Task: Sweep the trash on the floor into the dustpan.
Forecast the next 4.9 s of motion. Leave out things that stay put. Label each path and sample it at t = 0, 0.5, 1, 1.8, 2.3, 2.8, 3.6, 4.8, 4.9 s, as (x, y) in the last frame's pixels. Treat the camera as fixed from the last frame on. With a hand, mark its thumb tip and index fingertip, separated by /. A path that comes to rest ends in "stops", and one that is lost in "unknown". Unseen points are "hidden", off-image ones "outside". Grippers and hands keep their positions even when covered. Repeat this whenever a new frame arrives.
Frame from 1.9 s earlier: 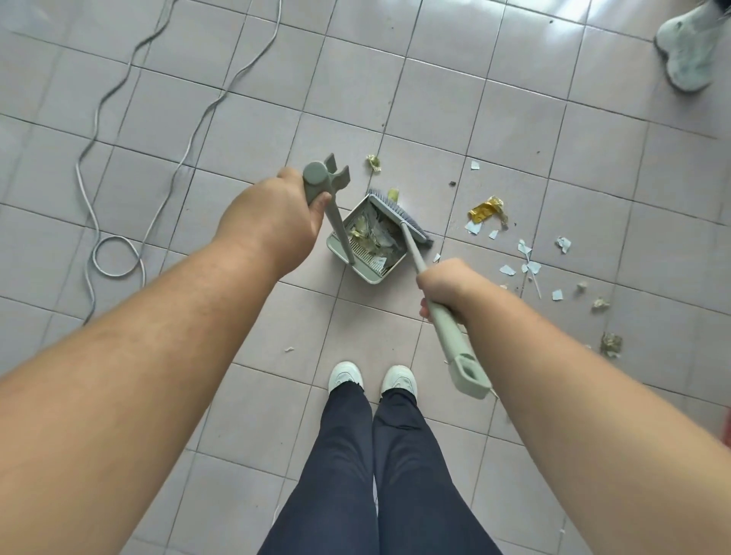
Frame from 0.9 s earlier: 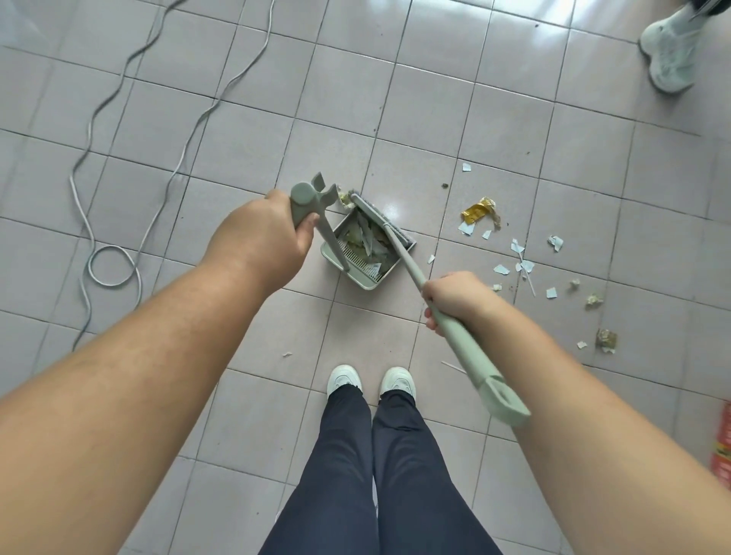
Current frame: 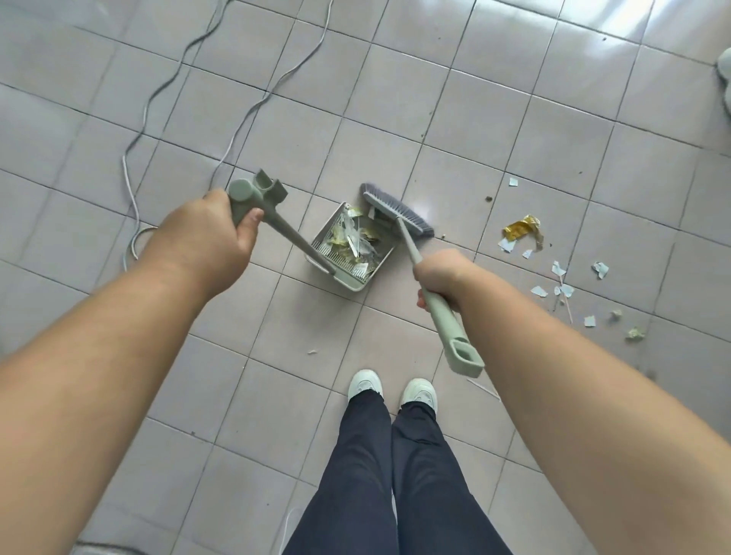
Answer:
green long-handled dustpan: (345, 251) (352, 250) (352, 259) (443, 295) (493, 293) (496, 295) (485, 301) (562, 339) (557, 339)
green broom: (415, 254) (418, 233) (389, 252) (593, 303) (584, 292) (559, 331) (557, 385) (569, 373) (578, 388)
golden yellow wrapper: (522, 229) (522, 229) (522, 229) (522, 229) (520, 234) (462, 254) (450, 263) (497, 297) (492, 298)
left hand: (254, 202)/(225, 212) (269, 222)/(240, 229) (292, 236)/(264, 245) (372, 250)/(340, 254) (427, 245)/(397, 234) (435, 249)/(402, 239) (427, 261)/(398, 248) (520, 308)/(486, 301) (518, 308)/(482, 299)
right hand: (425, 274)/(423, 279) (425, 257)/(422, 259) (394, 262)/(392, 264) (600, 325)/(589, 326) (590, 311)/(581, 309) (568, 359)/(554, 355) (565, 410)/(556, 411) (568, 394)/(557, 391) (578, 410)/(577, 415)

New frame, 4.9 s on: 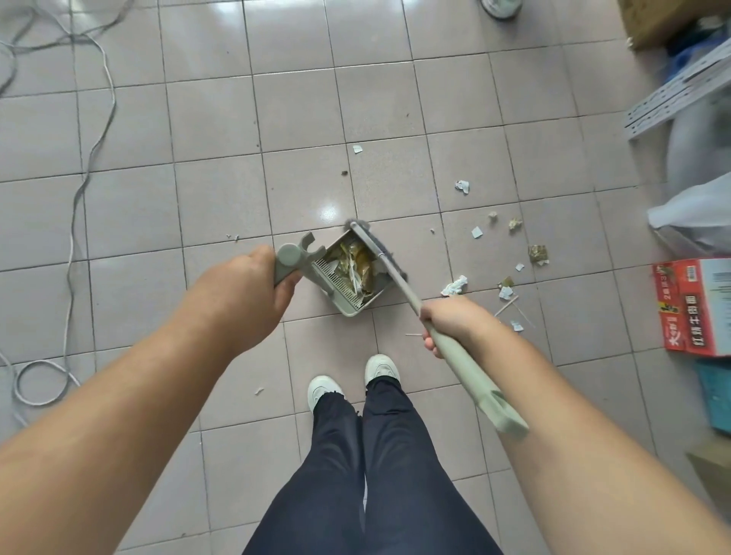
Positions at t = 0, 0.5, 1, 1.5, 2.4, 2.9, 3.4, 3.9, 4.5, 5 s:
green long-handled dustpan: (346, 274) (350, 272) (348, 268) (339, 276) (288, 305) (175, 356) (125, 371) (128, 334) (201, 237) (275, 149)
green broom: (415, 301) (439, 256) (429, 323) (426, 304) (378, 304) (244, 271) (238, 345) (253, 319) (348, 191) (352, 121)
golden yellow wrapper: (360, 259) (367, 258) (362, 257) (361, 257) (319, 273) (230, 310) (192, 322) (195, 294) (252, 227) (304, 168)
left hand: (296, 266)/(267, 274) (292, 268)/(264, 277) (292, 269)/(261, 279) (290, 273)/(260, 282) (223, 295)/(199, 305) (70, 380)/(53, 387) (3, 418)/outside (25, 371)/(12, 392) (119, 232)/(106, 250) (224, 108)/(206, 128)
right hand: (425, 318)/(422, 323) (445, 274)/(440, 274) (444, 349)/(437, 351) (435, 328)/(426, 329) (388, 330)/(380, 333) (247, 283)/(253, 286) (252, 356)/(260, 359) (266, 334)/(264, 325) (360, 207)/(359, 207) (353, 130)/(353, 136)

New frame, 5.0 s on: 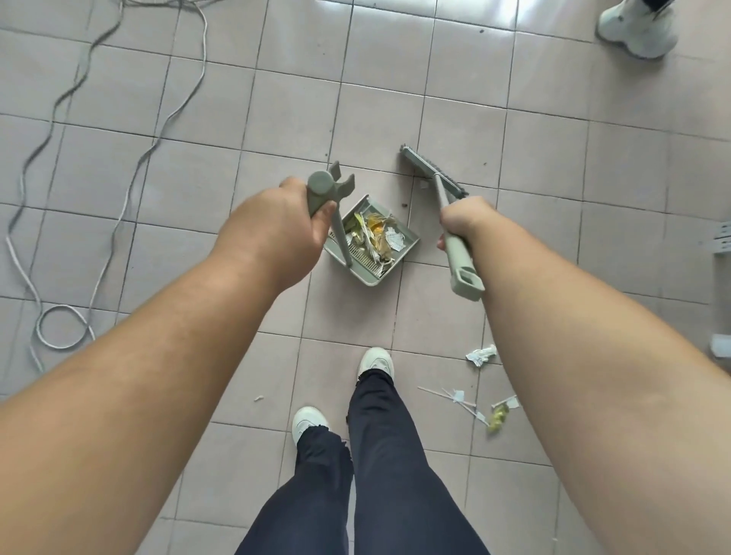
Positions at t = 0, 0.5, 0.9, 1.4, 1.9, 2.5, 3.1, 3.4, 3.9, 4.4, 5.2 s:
green long-handled dustpan: (364, 243) (380, 233) (382, 244) (393, 304) (425, 413) (503, 371) (538, 333) (532, 333) (522, 336) (498, 336) (465, 333)
green broom: (444, 204) (430, 263) (454, 279) (474, 348) (526, 501) (637, 443) (574, 338) (542, 344) (518, 329) (547, 421) (491, 384)
golden yellow wrapper: (376, 228) (392, 218) (395, 228) (411, 294) (447, 406) (524, 365) (556, 326) (552, 327) (541, 330) (515, 336) hidden
brown square scrap: (579, 347) (579, 347) (579, 347) (579, 347) (579, 347) (579, 347) (504, 266) hidden hidden hidden hidden
left hand: (326, 194)/(299, 202) (353, 184)/(325, 189) (346, 197)/(319, 201) (340, 265)/(308, 256) (382, 348)/(347, 338) (462, 297)/(428, 295) (503, 262)/(472, 255) (505, 276)/(475, 267) (509, 292)/(479, 282) (466, 282)/(433, 267) (400, 309)/(369, 310)
right hand: (444, 216)/(439, 216) (442, 283)/(435, 289) (464, 301)/(454, 304) (473, 377)/(461, 369) (516, 526)/(508, 521) (621, 458)/(617, 461) (566, 357)/(556, 350) (542, 363)/(529, 356) (506, 346)/(501, 342) (547, 447)/(539, 444) (491, 409)/(480, 406)

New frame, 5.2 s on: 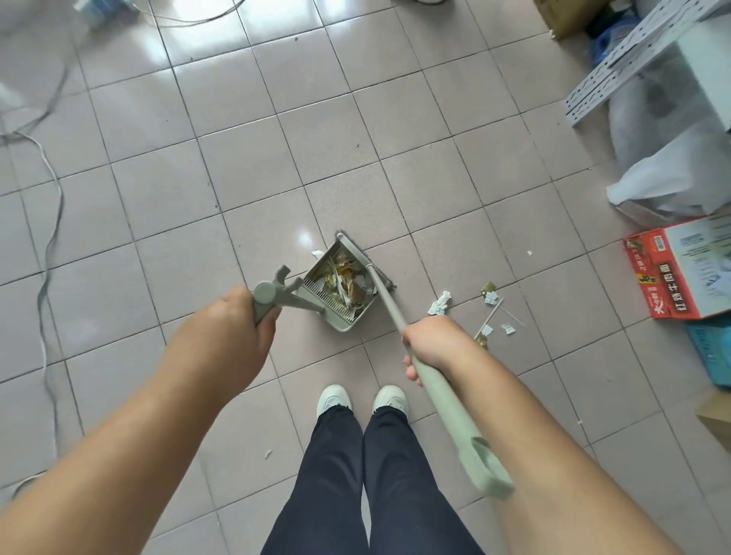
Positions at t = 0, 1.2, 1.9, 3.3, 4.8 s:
green long-handled dustpan: (337, 291) (251, 316) (251, 325) (374, 405) (472, 470)
green broom: (400, 320) (336, 304) (356, 321) (455, 399) (520, 497)
crumpled white tissue: (440, 303) (440, 303) (440, 303) (440, 303) (438, 343)
yellow-green crumpled scrap: (481, 341) (481, 341) (481, 341) (481, 341) (469, 384)
left hand: (271, 300)/(244, 315) (155, 372)/(126, 398) (155, 380)/(123, 406) (290, 436)/(265, 453) (374, 519)/(349, 534)
right hand: (408, 340)/(400, 343) (343, 327)/(341, 327) (371, 344)/(359, 347) (461, 426)/(449, 420) (522, 524)/(514, 531)

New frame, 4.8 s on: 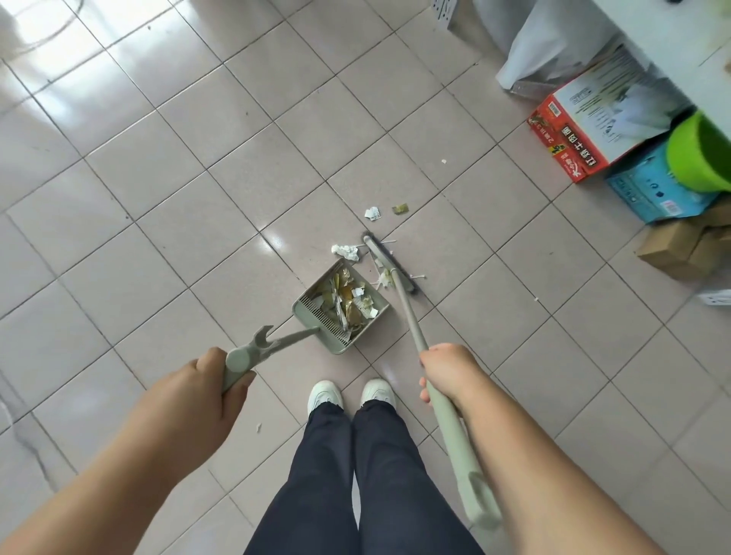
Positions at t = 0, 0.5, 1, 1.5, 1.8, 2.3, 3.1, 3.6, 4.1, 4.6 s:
green long-handled dustpan: (335, 310) (297, 347) (278, 348) (260, 355) (244, 362) (224, 377) (229, 389) (227, 390) (228, 418) (193, 479)
green broom: (418, 338) (441, 320) (420, 319) (333, 369) (337, 388) (332, 357) (363, 375) (319, 384) (343, 359) (322, 359)
crumpled white tissue: (345, 252) (333, 262) (333, 262) (292, 271) (258, 300) stops
yellow-green crumpled scrap: (385, 278) (378, 284) (378, 284) (326, 309) (286, 329) (268, 344) (272, 352) hidden hidden hidden
left hand: (245, 375)/(215, 388) (186, 438)/(156, 458) (171, 454)/(137, 471) (172, 430)/(140, 450) (166, 428)/(132, 448) (166, 435)/(135, 451) (168, 438)/(133, 458) (168, 436)/(133, 453) (175, 467)/(147, 490) outside
right hand: (425, 359)/(419, 366) (446, 339)/(438, 339) (424, 342)/(419, 340) (341, 393)/(336, 393) (347, 409)/(336, 411) (335, 385)/(337, 384) (365, 401)/(360, 403) (328, 399)/(323, 406) (352, 380)/(345, 380) (331, 381)/(328, 381)

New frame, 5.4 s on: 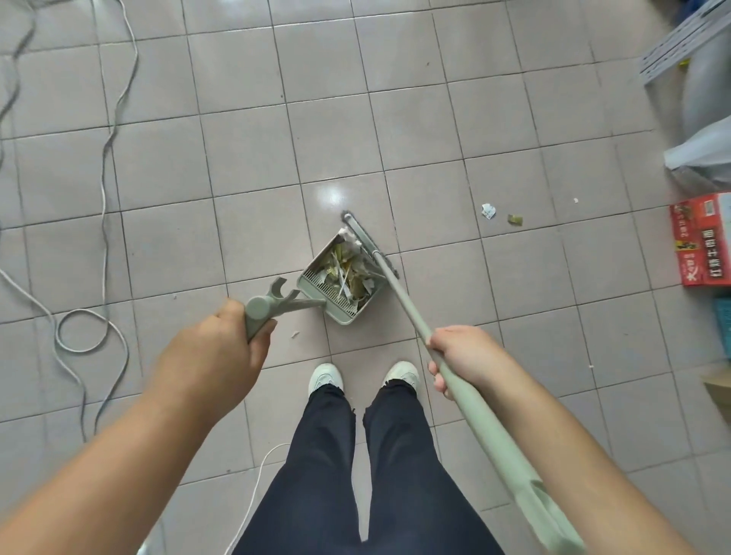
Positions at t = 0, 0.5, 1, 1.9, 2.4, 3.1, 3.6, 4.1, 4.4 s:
green long-handled dustpan: (337, 283) (327, 286) (329, 290) (322, 296) (330, 291) (480, 235) (572, 197) (593, 168) (594, 165)
green broom: (420, 325) (383, 307) (426, 351) (378, 334) (406, 350) (555, 293) (616, 233) (562, 247) (606, 265)
crumpled white tissue: (347, 236) (353, 241) (356, 247) (348, 253) (343, 256) (417, 231) hidden hidden hidden
left hand: (265, 314)/(237, 321) (261, 309)/(235, 318) (265, 313)/(239, 319) (234, 334)/(207, 345) (255, 329)/(231, 339) (421, 236)/(391, 244) (535, 176)/(506, 177) (571, 143)/(543, 144) (575, 143)/(542, 145)
right hand: (432, 347)/(425, 348) (386, 328)/(383, 332) (439, 378)/(428, 372) (387, 356)/(384, 362) (414, 375)/(410, 380) (555, 316)/(545, 316) (611, 251)/(597, 252) (562, 267)/(551, 273) (610, 289)/(604, 288)

